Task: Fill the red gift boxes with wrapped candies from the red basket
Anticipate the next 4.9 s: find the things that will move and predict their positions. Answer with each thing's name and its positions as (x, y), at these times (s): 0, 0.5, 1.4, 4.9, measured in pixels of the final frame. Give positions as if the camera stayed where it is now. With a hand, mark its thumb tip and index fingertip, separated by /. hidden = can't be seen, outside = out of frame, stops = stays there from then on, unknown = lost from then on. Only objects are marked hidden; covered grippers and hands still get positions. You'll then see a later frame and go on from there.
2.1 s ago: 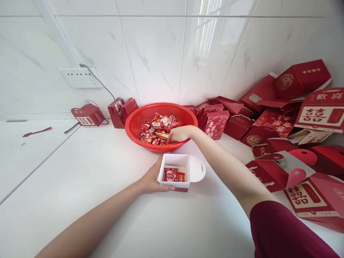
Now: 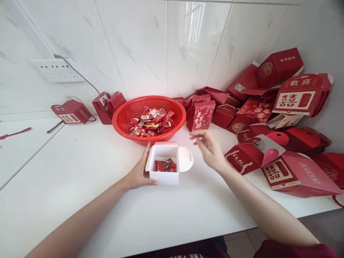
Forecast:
red gift box with double-happiness label and rounded flaps: (166, 163) (164, 170) (166, 180) (57, 122)
right hand: (197, 140)/(191, 135) (183, 189)/(177, 149) (173, 173)/(169, 161) unknown

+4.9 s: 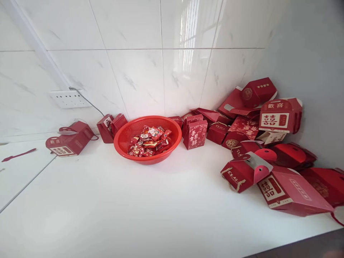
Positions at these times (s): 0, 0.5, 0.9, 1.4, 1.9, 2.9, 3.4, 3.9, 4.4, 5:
red gift box with rope handles and gold emblem: (243, 171) (243, 171) (243, 171) (238, 168) (170, 194) (169, 188) (165, 185) (165, 187) (168, 188) (166, 182)

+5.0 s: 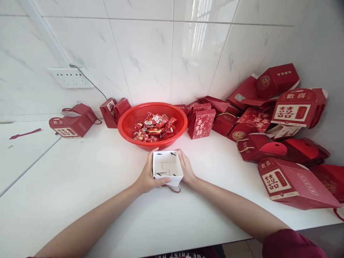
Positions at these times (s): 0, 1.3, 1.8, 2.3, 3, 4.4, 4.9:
red candy packet with white edges: hidden (166, 124) (167, 122) (163, 131) (164, 170) stops
long red candy with gold ends: hidden hidden hidden hidden hidden (153, 133) (162, 129)
left hand: (169, 181)/(158, 148) (163, 180)/(156, 149) unknown
right hand: (178, 152)/(173, 159) (165, 119)/(162, 123) (166, 119)/(162, 121) (162, 131)/(160, 129) (164, 165)/(168, 169) (151, 137)/(148, 132) (157, 130)/(153, 124)

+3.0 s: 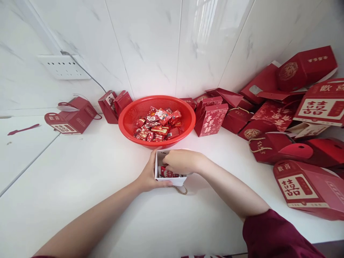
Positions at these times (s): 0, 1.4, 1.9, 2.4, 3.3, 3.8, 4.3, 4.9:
long red candy with gold ends: hidden (156, 129) (167, 125) (181, 127) (174, 134) stops
right hand: (170, 167)/(174, 171) (155, 134)/(151, 128) (163, 128)/(158, 121) (178, 131)/(173, 125) (175, 135)/(168, 133) (187, 119)/(178, 119) (172, 125)/(172, 123) (175, 132)/(176, 129)

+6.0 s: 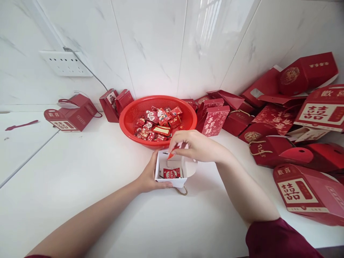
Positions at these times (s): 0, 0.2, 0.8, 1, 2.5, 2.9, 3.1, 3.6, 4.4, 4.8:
small orange-red candy packet: (171, 155) (171, 158) (163, 170) stops
right hand: (175, 150)/(171, 153) (175, 153)/(172, 156) (174, 159)/(173, 163) unknown

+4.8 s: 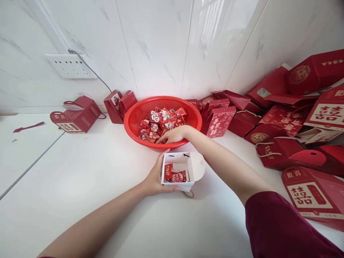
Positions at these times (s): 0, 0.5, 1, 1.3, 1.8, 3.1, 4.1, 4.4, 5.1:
red gift box with rope handles and gold emblem: (179, 171) (179, 170) (178, 171) (179, 170) (182, 177) (173, 180) (135, 187) (138, 189) (130, 174)
dark red candy packet with white emblem: hidden (167, 139) (171, 136) (181, 141) (179, 175) hidden hidden hidden hidden
left hand: (179, 191)/(171, 149) (179, 191)/(170, 149) (178, 191)/(170, 151) (179, 190)/(173, 152) (166, 176)/(164, 149) (160, 175)/(165, 168) (128, 184)/(123, 167) (131, 184)/(127, 169) (136, 179)/(135, 158)
right hand: (167, 147)/(156, 146) (169, 145)/(164, 146) (165, 134)/(160, 135) (173, 134)/(166, 135) (203, 142)/(195, 139) (185, 186)/(180, 175) (176, 205)/(164, 200) (165, 213)/(160, 182) (160, 231)/(149, 205)

